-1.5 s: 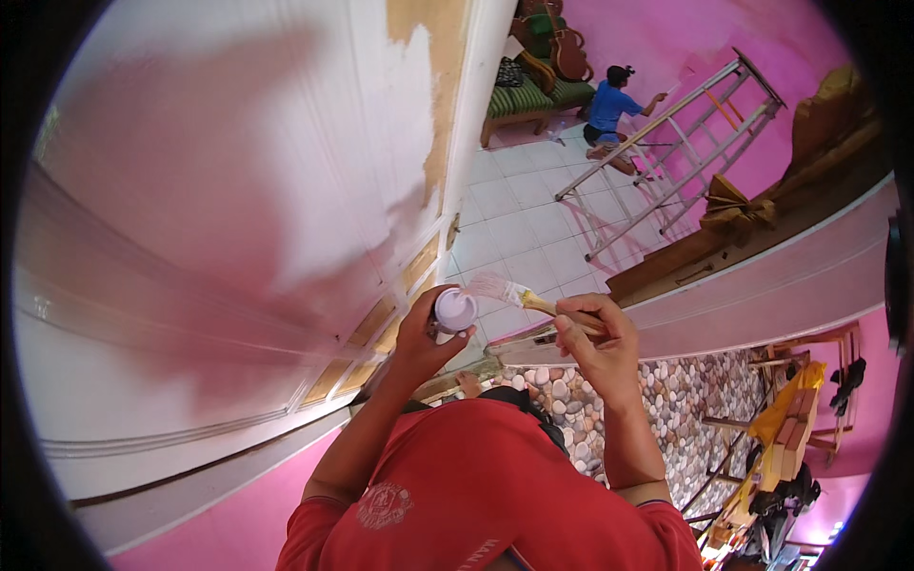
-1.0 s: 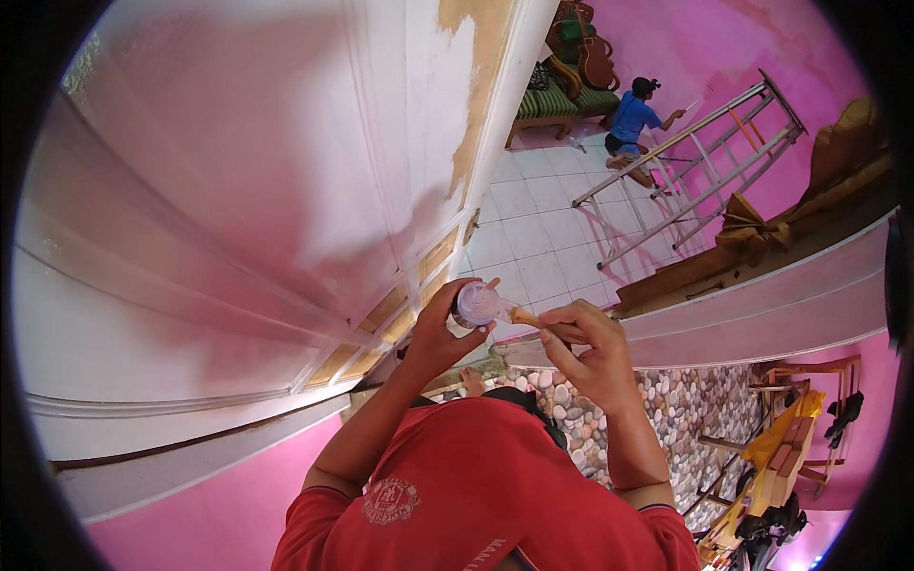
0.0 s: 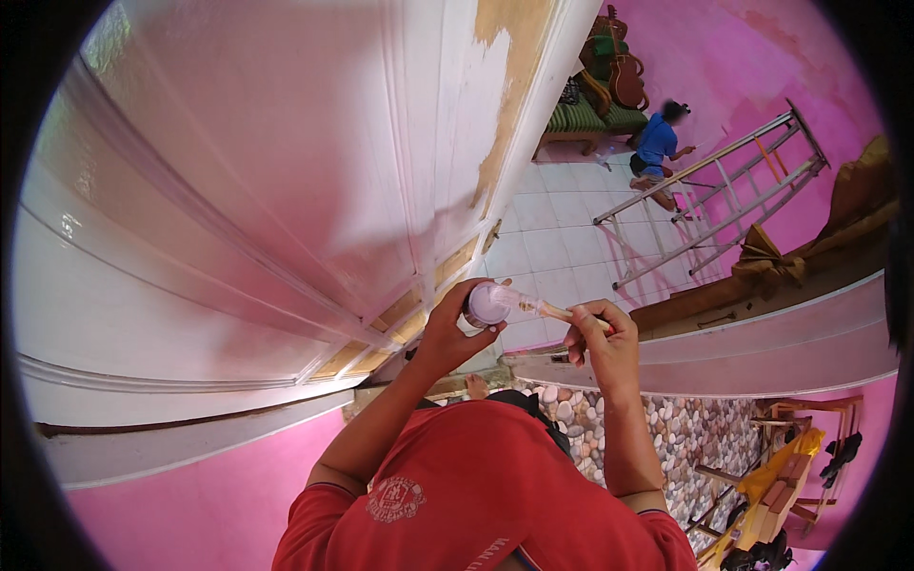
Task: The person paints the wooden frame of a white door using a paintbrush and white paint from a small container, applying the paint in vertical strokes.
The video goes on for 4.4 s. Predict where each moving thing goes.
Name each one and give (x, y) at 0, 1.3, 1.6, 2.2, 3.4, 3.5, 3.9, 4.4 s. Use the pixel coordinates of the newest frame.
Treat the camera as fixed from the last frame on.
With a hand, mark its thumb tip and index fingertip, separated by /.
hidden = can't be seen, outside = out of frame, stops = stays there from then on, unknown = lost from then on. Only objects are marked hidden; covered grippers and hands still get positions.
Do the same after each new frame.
wooden-handled paintbrush: (547, 310) (509, 201) (522, 185) (522, 199) (517, 202) (508, 209) (516, 200) (515, 200)
small round paint container: (487, 304) (428, 322) (421, 337) (417, 340) (410, 345) stops
left hand: (499, 327)/(488, 283) (448, 338)/(424, 301) (441, 350)/(414, 314) (439, 355)/(410, 318) stops
right hand: (577, 310)/(571, 313) (526, 198)/(519, 206) (543, 182)/(535, 191) (539, 193)/(532, 200) (532, 196)/(525, 206) (523, 203)/(517, 212) (528, 196)/(522, 203) (528, 197)/(522, 205)

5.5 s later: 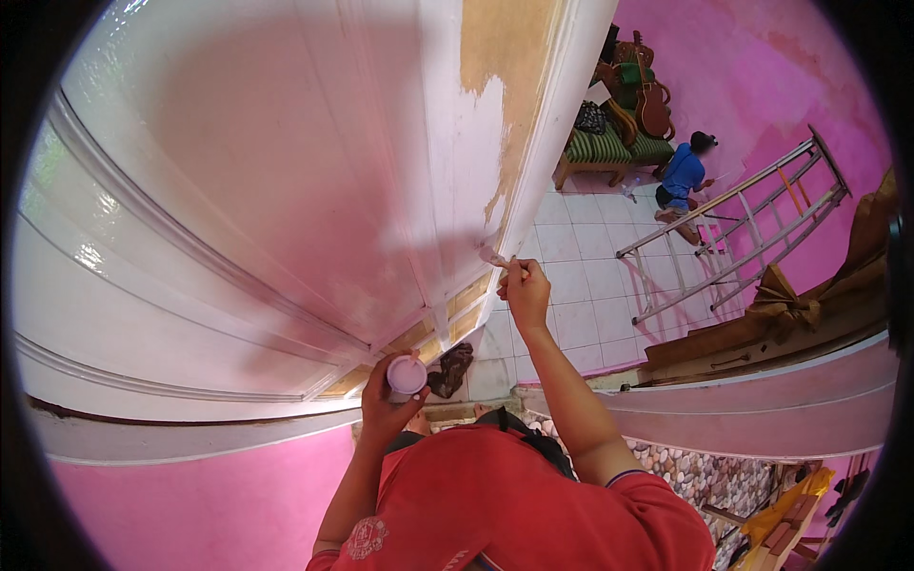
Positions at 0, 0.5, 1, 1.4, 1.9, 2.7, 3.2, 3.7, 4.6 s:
wooden-handled paintbrush: (501, 261) (498, 259) (496, 255) (496, 262) (500, 265) (493, 334) (469, 357) (480, 349) (519, 298)
small round paint container: (407, 375) (407, 374) (409, 375) (410, 375) (412, 376) (429, 355) (436, 351) (435, 351) (440, 337)
right hand: (514, 259)/(510, 267) (512, 257)/(508, 264) (508, 254)/(503, 260) (511, 259)/(505, 265) (515, 256)/(512, 265) (526, 346)/(519, 329) (496, 375)/(481, 359) (505, 360)/(499, 348) (556, 297)/(539, 302)

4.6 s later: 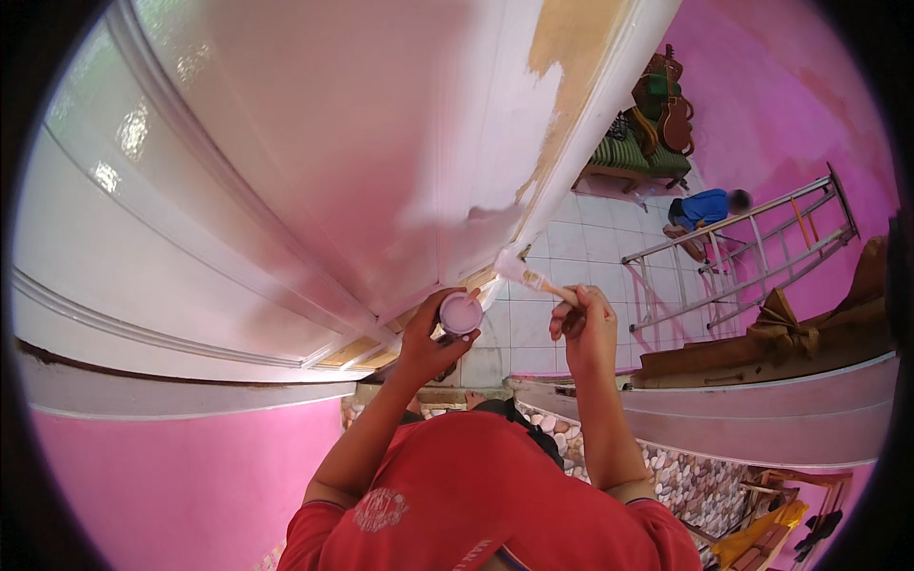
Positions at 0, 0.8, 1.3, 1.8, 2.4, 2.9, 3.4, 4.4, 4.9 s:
wooden-handled paintbrush: (544, 284) (560, 195) (557, 191) (551, 198) (560, 186) (567, 179) (568, 181) (585, 159) (588, 145)
small round paint container: (460, 314) (432, 338) (426, 342) (421, 345) stops
left hand: (475, 335)/(460, 292) (449, 356)/(429, 315) (444, 360)/(425, 319) (441, 365)/(421, 324) stops
right hand: (581, 287)/(563, 291) (589, 200)/(574, 200) (575, 196)/(563, 200) (570, 199)/(559, 203) (582, 188)/(568, 194) (584, 174)/(575, 184) (585, 173)/(577, 184) (595, 183)/(593, 166) (598, 172)/(595, 155)

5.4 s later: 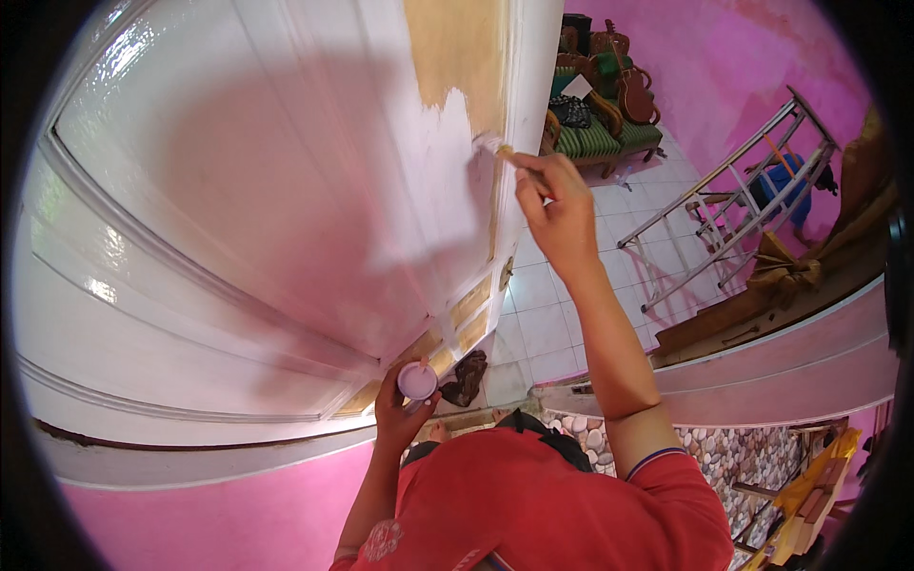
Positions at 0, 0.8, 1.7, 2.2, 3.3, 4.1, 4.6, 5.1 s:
wooden-handled paintbrush: (510, 156) (505, 177) (469, 349) (466, 346) (503, 304) (549, 178) (545, 175) (540, 140)
small round paint container: (417, 381) (428, 373) (445, 348) (443, 347) (445, 323) (434, 343) (428, 357) (423, 370)
left hand: (439, 397)/(412, 362) (447, 390)/(423, 352) (463, 366)/(440, 324) (461, 365)/(437, 323) (466, 340)/(440, 300) (459, 358)/(432, 321) unknown
right hand: (520, 182)/(520, 166) (522, 200)/(520, 183) (504, 362)/(485, 345) (499, 357)/(479, 341) (545, 290)/(531, 298) (578, 193)/(568, 188) (563, 187)/(561, 177) (558, 157)/(557, 149)

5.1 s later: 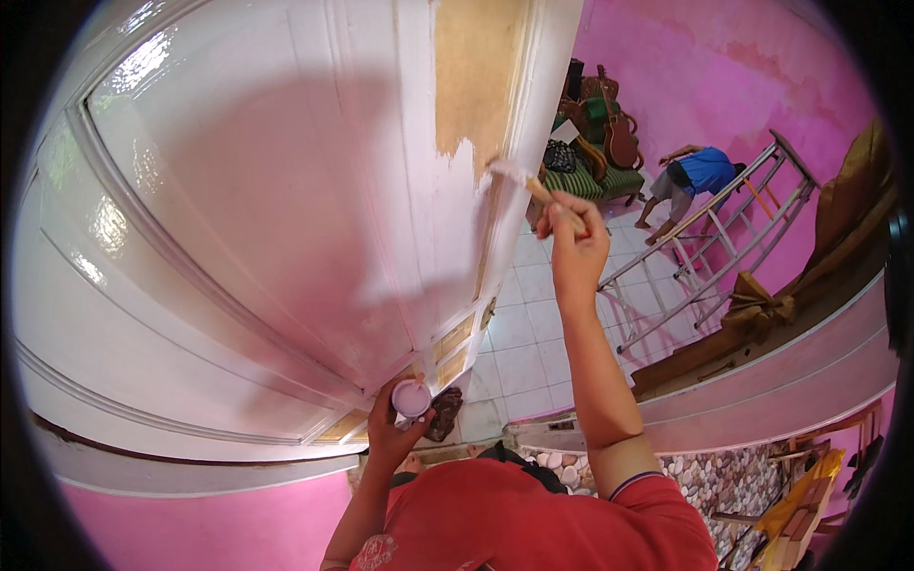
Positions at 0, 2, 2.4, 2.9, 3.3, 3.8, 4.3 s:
wooden-handled paintbrush: (538, 190) (523, 174) (525, 173) (511, 196) (502, 230) (531, 208) (533, 279)
right hand: (554, 207)/(553, 198) (537, 196)/(537, 185) (537, 204)/(539, 194) (522, 225)/(524, 216) (512, 243)/(514, 236) (544, 226)/(547, 217) (543, 290)/(543, 281)

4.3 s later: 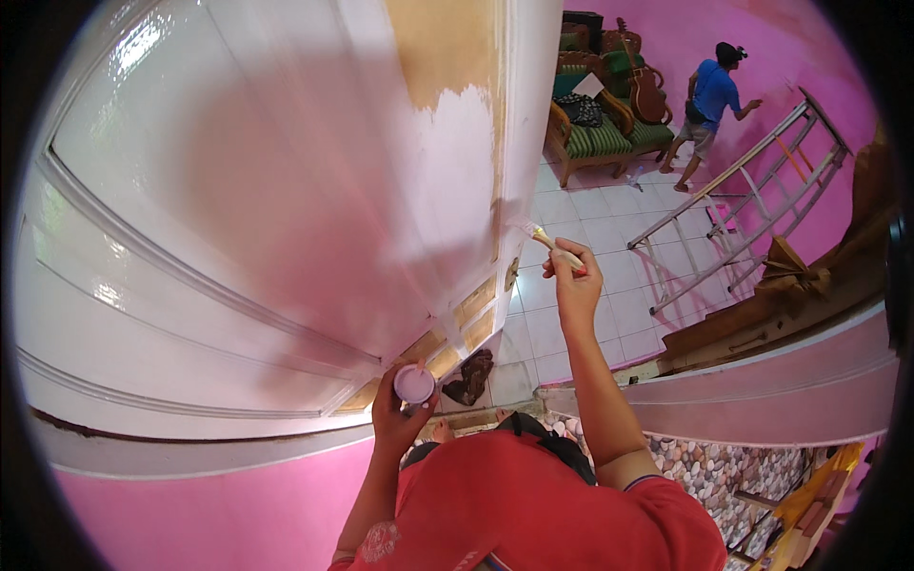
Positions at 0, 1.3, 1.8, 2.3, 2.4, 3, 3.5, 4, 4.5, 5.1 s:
wooden-handled paintbrush: (546, 240) (463, 367) (474, 358) (487, 347) (493, 344) (500, 332) (537, 278) (520, 277) (516, 261) (516, 269)
small round paint container: (413, 385) (440, 364) (442, 361) (447, 357) (447, 355) (453, 349) (443, 359) (417, 395) (410, 411) (409, 417)
left hand: (436, 399)/(406, 363) (463, 379)/(436, 342) (467, 377)/(441, 335) (470, 373)/(444, 332) (470, 370)/(443, 330) (476, 364)/(446, 325) (466, 374)/(436, 334) (442, 406)/(412, 371) (437, 418)/(404, 385) (436, 423)/(403, 393)
right hand: (556, 251)/(557, 241) (489, 375)/(482, 361) (500, 366)/(493, 353) (517, 346)/(512, 339) (521, 337)/(516, 334) (539, 313)/(528, 322) (573, 278)/(558, 284) (534, 271)/(528, 278) (527, 256)/(520, 266) (528, 260)/(521, 271)

